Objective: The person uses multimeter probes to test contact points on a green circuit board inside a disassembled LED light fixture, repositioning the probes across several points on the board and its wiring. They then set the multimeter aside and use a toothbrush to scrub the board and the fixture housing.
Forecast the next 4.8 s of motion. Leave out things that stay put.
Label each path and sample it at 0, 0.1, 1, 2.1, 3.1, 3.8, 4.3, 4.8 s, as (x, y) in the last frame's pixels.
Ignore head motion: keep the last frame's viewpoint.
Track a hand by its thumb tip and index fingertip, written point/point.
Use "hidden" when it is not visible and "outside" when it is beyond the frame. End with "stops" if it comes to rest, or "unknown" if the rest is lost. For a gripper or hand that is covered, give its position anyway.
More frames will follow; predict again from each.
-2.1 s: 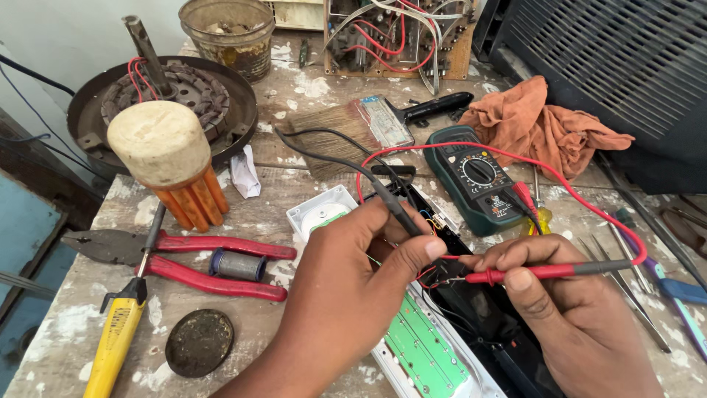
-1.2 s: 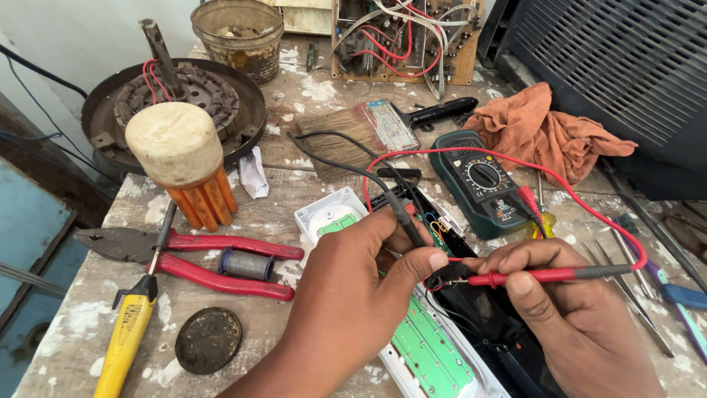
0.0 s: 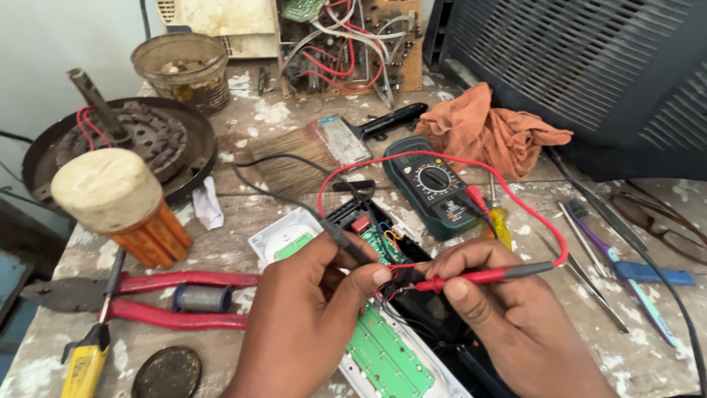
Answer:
red multimeter probe: (482, 277) (483, 276) (487, 272) (475, 227) (439, 233) (446, 232) stops
right hand: (452, 284)/(445, 283) (453, 283)/(446, 282) (457, 279)/(449, 274) (441, 248)/(438, 249) (415, 261)/(413, 248) (417, 258)/(418, 244) stops

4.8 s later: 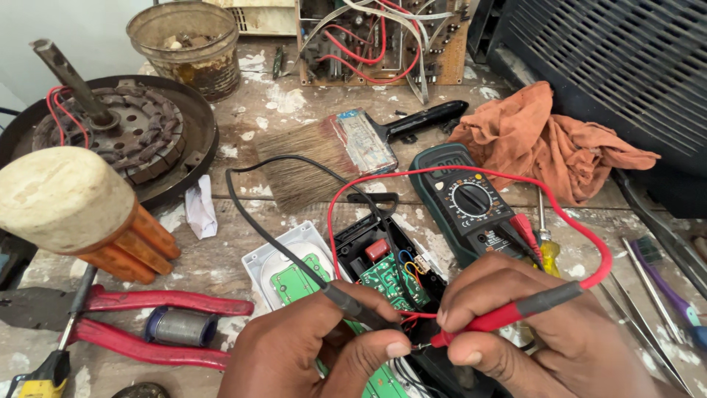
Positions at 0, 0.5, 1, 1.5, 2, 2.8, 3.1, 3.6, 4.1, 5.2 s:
red multimeter probe: (503, 316) (526, 317) (533, 325) (541, 341) (569, 347) (617, 372) outside (439, 375) (387, 342) (392, 363)
black multimeter probe: (362, 313) (347, 313) (357, 307) (367, 314) (367, 321) outside outside outside outside (246, 383)
left hand: (400, 342)/(382, 323) (389, 337)/(381, 313) (399, 345)/(390, 323) (409, 350)/(402, 326) (413, 360)/(401, 341) outside outside outside outside/(262, 393) (304, 380)/(287, 367)
right hand: (452, 350)/(455, 322) (487, 356)/(490, 322) (495, 366)/(496, 340) (506, 384)/(509, 352) (528, 389)/(514, 348) (592, 397)/(569, 375) outside/(556, 388) outside/(404, 379) (360, 370)/(354, 354) (371, 393)/(365, 373)

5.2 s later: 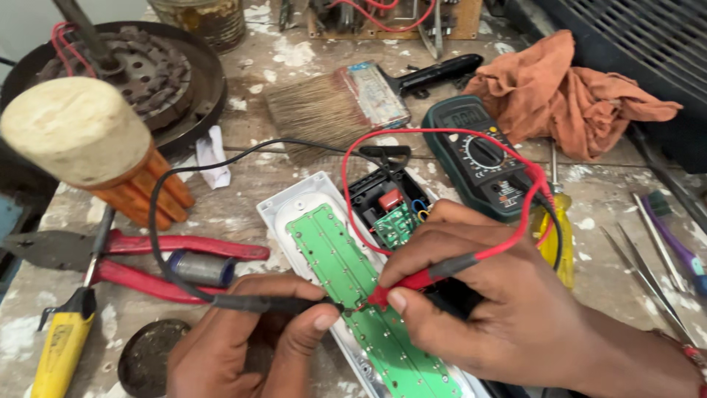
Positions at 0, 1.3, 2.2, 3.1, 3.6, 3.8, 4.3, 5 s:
red multimeter probe: (420, 279) (433, 283) (454, 344) (434, 346) stops
black multimeter probe: (274, 304) (278, 307) (282, 318) stops
left hand: (330, 302)/(312, 291) (331, 305)/(311, 290) (330, 310)/(313, 292) (332, 318)/(316, 297) (333, 317)/(318, 297) (333, 318)/(318, 301) (333, 318)/(318, 301) (329, 324)/(313, 304)
right hand: (399, 305)/(393, 288) (412, 311)/(402, 290) (412, 357)/(408, 328) (395, 362)/(389, 327) stops

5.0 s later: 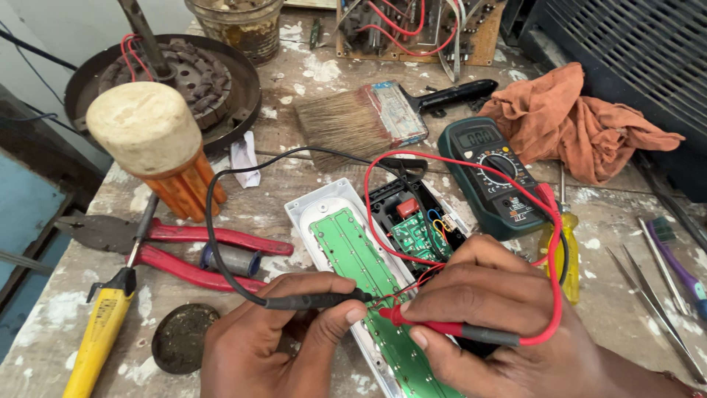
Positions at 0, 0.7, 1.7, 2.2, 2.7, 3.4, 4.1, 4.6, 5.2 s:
red multimeter probe: (449, 327) (440, 330) (457, 307) (454, 306) (458, 306) (459, 306) (500, 219) (444, 205) (453, 191)
black multimeter probe: (317, 300) (310, 302) (311, 303) (314, 303) (312, 304) (316, 303) (371, 171) (420, 109) (419, 132)
left hand: (356, 307)/(343, 289) (346, 308)/(334, 293) (350, 308)/(336, 288) (352, 305)/(338, 286) (354, 304)/(338, 286) (358, 305)/(342, 286) (415, 204)/(413, 193) (463, 113)/(460, 140) (460, 133)/(454, 155)
right hand: (417, 342)/(408, 311) (408, 349)/(400, 311) (425, 320)/(421, 290) (425, 319)/(421, 289) (427, 322)/(421, 291) (430, 320)/(421, 291) (491, 213)/(505, 232) (487, 209)/(513, 219) (588, 149)/(597, 162)

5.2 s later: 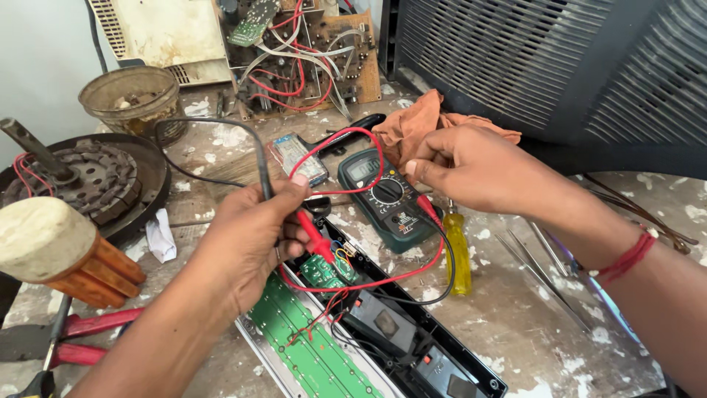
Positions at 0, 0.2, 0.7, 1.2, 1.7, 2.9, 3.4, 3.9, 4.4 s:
red multimeter probe: (310, 230) (322, 224) (340, 216) (335, 228) (331, 234) (327, 243) (322, 243) (330, 237) (308, 261)
black multimeter probe: (267, 190) (285, 183) (315, 168) (313, 169) (311, 169) (311, 174) (311, 174) (311, 170) (260, 187)
left hand: (301, 183)/(305, 201) (316, 177)/(334, 192) (347, 164)/(343, 186) (343, 168)/(336, 195) (341, 171)/(342, 194) (339, 183)/(347, 195) (339, 183)/(332, 199) (341, 173)/(340, 193) (299, 179)/(302, 208)
right hand: (407, 171)/(424, 178) (394, 172)/(401, 174) (380, 192)/(394, 185) (378, 190)/(383, 181) (383, 183)/(391, 173) (377, 190)/(374, 177) (379, 190)/(375, 182) (390, 161)/(384, 152) (337, 259)/(357, 283)

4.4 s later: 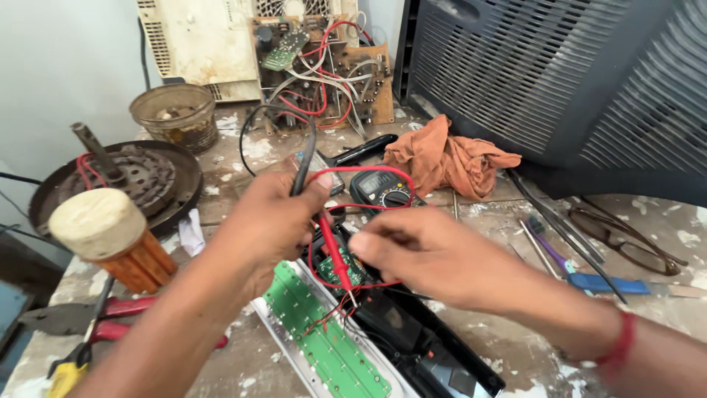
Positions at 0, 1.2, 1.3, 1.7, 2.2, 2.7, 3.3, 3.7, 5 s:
red multimeter probe: (334, 250) (321, 260) (320, 266) (326, 271) (327, 279) (324, 281) (331, 275) (328, 280) (335, 273)
black multimeter probe: (298, 186) (196, 291) (205, 291) (216, 296) (223, 300) (227, 300) (245, 302) (243, 298) (236, 301)
left hand: (330, 180)/(331, 205) (219, 290)/(230, 256) (229, 293)/(234, 261) (237, 299)/(244, 272) (244, 302)/(251, 278) (248, 302)/(255, 277) (265, 304)/(267, 275) stops
right hand: (361, 246)/(375, 269) (320, 269)/(316, 261) (317, 275)/(314, 264) (322, 281)/(317, 273) (326, 294)/(321, 284) (320, 298)/(315, 289) (327, 288)/(327, 280) (325, 292)/(326, 288) (329, 283)/(325, 278)

